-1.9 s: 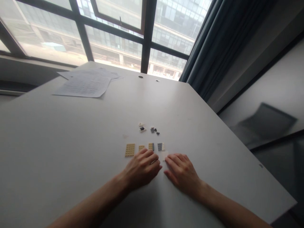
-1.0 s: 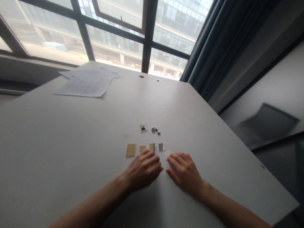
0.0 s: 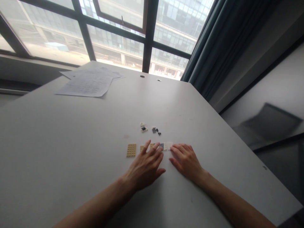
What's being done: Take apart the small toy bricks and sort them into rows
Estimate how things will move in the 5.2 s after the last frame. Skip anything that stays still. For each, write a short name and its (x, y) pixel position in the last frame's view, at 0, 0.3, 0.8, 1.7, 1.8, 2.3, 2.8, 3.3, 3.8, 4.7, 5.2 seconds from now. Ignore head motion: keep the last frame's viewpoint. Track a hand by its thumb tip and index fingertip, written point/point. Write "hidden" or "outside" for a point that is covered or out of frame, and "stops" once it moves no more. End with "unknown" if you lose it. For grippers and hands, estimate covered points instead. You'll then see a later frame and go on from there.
narrow white brick: (145, 130) (145, 130) (145, 130) (145, 130) (145, 130) (145, 130) (142, 130) (146, 124) (168, 147) stops
left hand: (165, 170)/(164, 155) (166, 170)/(165, 155) (166, 170)/(166, 154) (166, 170)/(165, 156) (166, 167)/(165, 156) (108, 122)/(107, 120) (109, 123)/(110, 123) (108, 123)/(109, 123) (110, 123)/(110, 124) stops
right hand: (171, 158)/(170, 149) (167, 160)/(166, 149) (167, 161)/(165, 151) (172, 157)/(171, 148) (174, 156)/(173, 149) (155, 137)/(157, 133) (141, 131)/(142, 129) (151, 129)/(147, 127) (171, 150)/(168, 145) (173, 149)/(171, 143) (177, 153)/(173, 149)

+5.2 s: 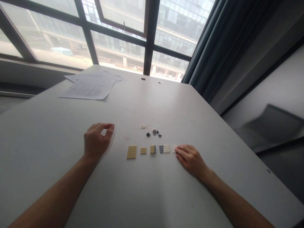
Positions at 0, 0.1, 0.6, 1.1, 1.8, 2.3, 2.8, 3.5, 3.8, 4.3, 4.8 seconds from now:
small white brick: hidden hidden hidden hidden hidden (155, 127) (171, 136) (173, 141) stops
black square brick: (148, 134) (148, 134) (148, 134) (148, 134) (148, 134) (143, 134) (142, 134) (140, 134) stops
left hand: (113, 126)/(113, 127) (112, 126)/(113, 127) (113, 126)/(113, 126) (113, 126)/(113, 126) (139, 140)/(142, 137) (143, 137)/(145, 136) (139, 136)/(141, 136) stops
right hand: (177, 155)/(174, 151) (178, 155)/(174, 152) (178, 153)/(174, 153) (177, 153)/(173, 152) (160, 137)/(157, 136) (155, 129)/(153, 127) (172, 136)/(171, 136) (174, 141)/(173, 140) (162, 129)/(157, 127) (142, 127)/(139, 129) (147, 128)/(145, 128)

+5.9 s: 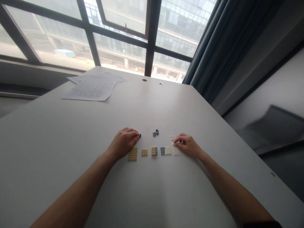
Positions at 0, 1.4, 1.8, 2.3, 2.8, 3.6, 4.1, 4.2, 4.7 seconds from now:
black square brick: (140, 136) (140, 136) (140, 135) (140, 135) (153, 139) (162, 141) stops
left hand: (140, 137)/(141, 137) (140, 137)/(141, 137) (139, 137)/(141, 137) (140, 135)/(141, 132) (151, 139)/(154, 139) (150, 142)/(151, 142) (149, 142)/(150, 143) (149, 141)/(150, 141) (155, 153)/(156, 145)
right hand: (175, 145)/(174, 145) (177, 145)/(175, 145) (177, 145)/(176, 144) (178, 141)/(176, 140) (161, 141)/(159, 138) (164, 141)/(160, 141) (163, 142)/(160, 142) (163, 140)/(160, 139) (165, 146)/(164, 141)

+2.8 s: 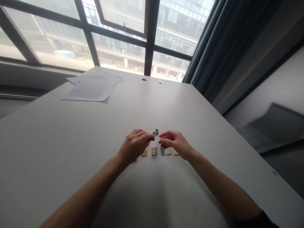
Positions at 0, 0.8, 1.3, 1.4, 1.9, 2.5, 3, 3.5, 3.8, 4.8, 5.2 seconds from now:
black square brick: (152, 139) (162, 141) stops
small black piece: (157, 133) (157, 133) (157, 133) (157, 133) (157, 133) (157, 133) (157, 133) (160, 135) (162, 136) (161, 139) (160, 139)
left hand: (151, 139)/(154, 139) (150, 142)/(151, 142) (149, 142)/(150, 143) (149, 141)/(150, 141) (155, 153)/(156, 145) (155, 158)/(154, 146) (147, 138)/(143, 138) (140, 133)/(138, 134) stops
right hand: (161, 141)/(159, 137) (164, 141)/(160, 140) (163, 142)/(160, 142) (163, 140)/(160, 139) (165, 146)/(164, 141) (170, 155)/(167, 151) (163, 136)/(159, 134) (162, 135)/(159, 136) (166, 136)/(160, 135) (165, 138)/(159, 141) (164, 132)/(158, 130)

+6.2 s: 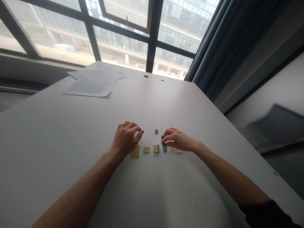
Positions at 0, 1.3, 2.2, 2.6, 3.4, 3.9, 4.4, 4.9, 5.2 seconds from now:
small black piece: (164, 141) hidden hidden hidden (167, 133) (165, 134) stops
right hand: (166, 145)/(162, 146) (166, 142)/(159, 138) (165, 139)/(163, 135) (161, 142)/(168, 143) (170, 134)/(166, 134) (167, 133)/(162, 132) (166, 137)/(161, 138) (169, 137)/(164, 138) (168, 137)/(164, 138)

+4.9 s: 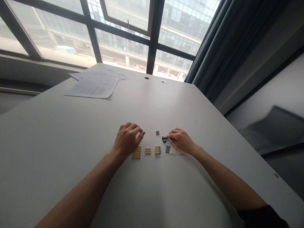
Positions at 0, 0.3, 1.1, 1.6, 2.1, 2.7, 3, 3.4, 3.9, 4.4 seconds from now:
small gray square plate: (158, 133) (158, 133) (158, 133) (158, 133) (158, 133) (158, 133) (158, 133) (158, 133) (163, 132) (164, 132)
right hand: (170, 138)/(165, 139) (169, 138)/(165, 139) (168, 140)/(163, 140) (167, 141)/(165, 142) (174, 145)/(171, 143) (166, 161)/(164, 155) (166, 163)/(163, 157) (169, 136)/(163, 134) (165, 133)/(161, 134) (168, 134)/(163, 132)

